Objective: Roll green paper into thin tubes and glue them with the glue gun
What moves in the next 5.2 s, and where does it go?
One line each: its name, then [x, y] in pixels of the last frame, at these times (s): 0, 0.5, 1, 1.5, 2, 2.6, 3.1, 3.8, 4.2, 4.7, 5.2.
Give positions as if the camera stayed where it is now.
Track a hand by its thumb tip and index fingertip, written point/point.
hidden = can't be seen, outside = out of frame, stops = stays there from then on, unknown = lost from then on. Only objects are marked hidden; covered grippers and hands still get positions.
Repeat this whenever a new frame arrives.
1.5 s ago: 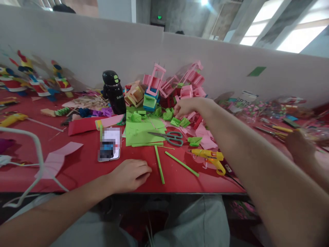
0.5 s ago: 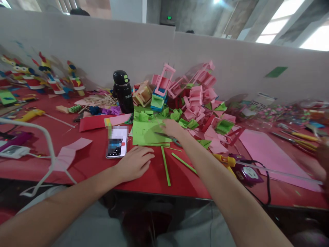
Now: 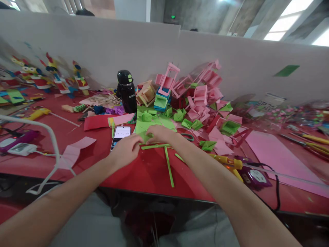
green paper sheet: [153, 128] [154, 127] [162, 108] [158, 110] [158, 141] [164, 165] [158, 174] [157, 170] [156, 170] [166, 172] [173, 200]
left hand: [137, 145]/[143, 145] [133, 141]/[136, 140] [138, 144]/[142, 144] [145, 144]/[137, 117] [158, 150]/[154, 135] [160, 151]/[151, 138] [153, 160]/[143, 147] [150, 159]/[140, 147] [149, 159]/[140, 147] [148, 150]/[145, 157] [156, 170]/[150, 169]
right hand: [147, 144]/[146, 137] [155, 135]/[147, 130] [168, 101]/[172, 107] [177, 117]/[171, 115] [165, 137]/[164, 133] [170, 140]/[168, 133] [170, 144]/[171, 149] [169, 146]/[172, 151] [168, 147]/[170, 150] [177, 142]/[183, 150] [189, 164]/[195, 172]

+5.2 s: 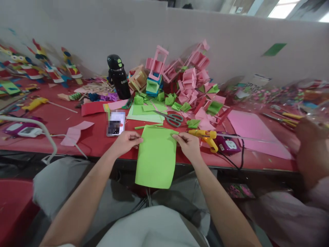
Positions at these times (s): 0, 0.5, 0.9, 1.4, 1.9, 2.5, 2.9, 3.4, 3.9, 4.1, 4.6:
green paper sheet: [156, 157] [157, 160] [157, 160] [158, 157] [157, 158] [158, 155] [157, 145] [156, 144] [157, 140] [157, 139] [158, 135]
left hand: [146, 141]/[142, 142] [146, 137]/[141, 138] [147, 134]/[142, 135] [148, 131]/[143, 130] [144, 131]/[142, 131] [146, 130]/[143, 135] [146, 129]/[142, 137] [147, 132]/[144, 135] [145, 134]/[143, 139] [143, 134]/[141, 138] [140, 133]/[139, 137]
right hand: [174, 136]/[179, 143] [174, 137]/[176, 142] [174, 137]/[175, 141] [174, 136]/[176, 141] [172, 137]/[174, 143] [175, 136]/[177, 142] [178, 132]/[179, 139] [179, 130]/[180, 137] [181, 129]/[182, 136] stops

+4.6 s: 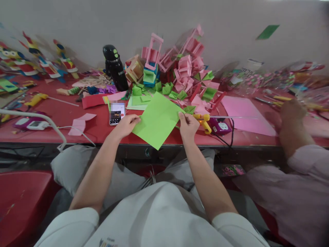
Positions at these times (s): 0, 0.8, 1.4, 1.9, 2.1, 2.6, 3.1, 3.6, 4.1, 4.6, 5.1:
green paper sheet: [158, 121] [158, 120] [160, 119] [156, 117] [151, 117] [158, 137] [148, 135] [149, 131] [150, 139] [161, 131] [163, 100]
left hand: [141, 120]/[140, 124] [140, 120]/[137, 126] [141, 125]/[139, 128] [135, 117]/[135, 119] [130, 113]/[130, 114] [142, 119]/[142, 121] [134, 117]/[134, 119] [133, 116]/[133, 116] [151, 121]/[152, 121] [139, 124]/[139, 124] [136, 111]/[138, 111]
right hand: [180, 113]/[181, 122] [181, 112]/[182, 121] [184, 111]/[184, 120] [180, 114]/[181, 122] [178, 116]/[179, 117] [153, 118]/[152, 119] [167, 122]/[167, 125] [164, 117]/[164, 119] [157, 122]/[154, 125] [170, 113]/[167, 116] [189, 104]/[190, 102]

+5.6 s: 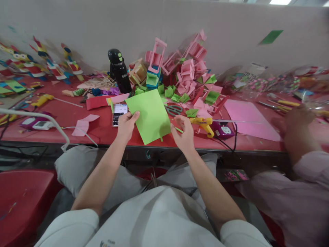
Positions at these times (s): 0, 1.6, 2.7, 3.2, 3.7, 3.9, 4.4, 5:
green paper sheet: [149, 116] [145, 142] [154, 141] [154, 142] [155, 140] [155, 139] [158, 134] [164, 136]
left hand: [141, 112]/[141, 113] [154, 131]/[155, 120] [145, 130]/[148, 122] [146, 130]/[148, 122] [147, 128]/[148, 120] [147, 128]/[148, 120] [148, 130]/[149, 124] [148, 130]/[149, 123]
right hand: [170, 126]/[174, 119] [169, 115]/[157, 125] [173, 128]/[180, 134] [173, 131]/[180, 137] [174, 133]/[180, 139] [174, 131]/[181, 139] [177, 129]/[184, 138] [178, 131]/[183, 140]

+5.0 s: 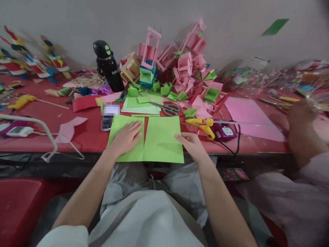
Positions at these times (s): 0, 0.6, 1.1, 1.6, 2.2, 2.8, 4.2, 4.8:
green paper sheet: [159, 139] [162, 130] [171, 129] [170, 134] [157, 123] [151, 125] [147, 151] [148, 150]
green paper half sheet: hidden [126, 128] [127, 128] [134, 130] [136, 123] stops
left hand: [141, 133]/[143, 125] [140, 140]/[141, 129] [140, 139]/[142, 129] [148, 143]/[148, 131] [144, 119]/[147, 116] [148, 117]/[148, 114] [134, 133]/[134, 131] [131, 134]/[134, 131]
right hand: [175, 134]/[181, 144] [172, 137]/[175, 145] [179, 143]/[179, 147] [183, 145]/[183, 142] [174, 135]/[174, 136] [163, 116]/[160, 115] [167, 133]/[164, 130] [170, 133]/[167, 129]

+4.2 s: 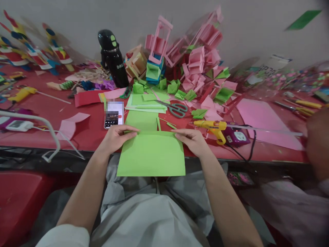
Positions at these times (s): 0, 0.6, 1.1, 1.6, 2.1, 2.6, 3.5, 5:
green paper sheet: [152, 154] [154, 153] [156, 153] [152, 156] [131, 122] [151, 135] [145, 129] [145, 129]
thin green paper tube: [171, 126] [171, 126] [171, 126] [171, 126] [178, 131] [179, 130] [169, 134] [171, 135]
left hand: [139, 135]/[139, 132] [135, 135]/[138, 132] [141, 136]/[140, 134] [142, 139]/[142, 136] [110, 123]/[105, 121] [147, 158]/[150, 137] [149, 139]/[147, 127] [163, 159]/[161, 126]
right hand: [175, 135]/[171, 132] [178, 135]/[174, 131] [174, 135]/[171, 130] [170, 141]/[166, 138] [183, 134]/[180, 133] [184, 131]/[182, 133] [165, 130]/[164, 128] [169, 131]/[170, 129]

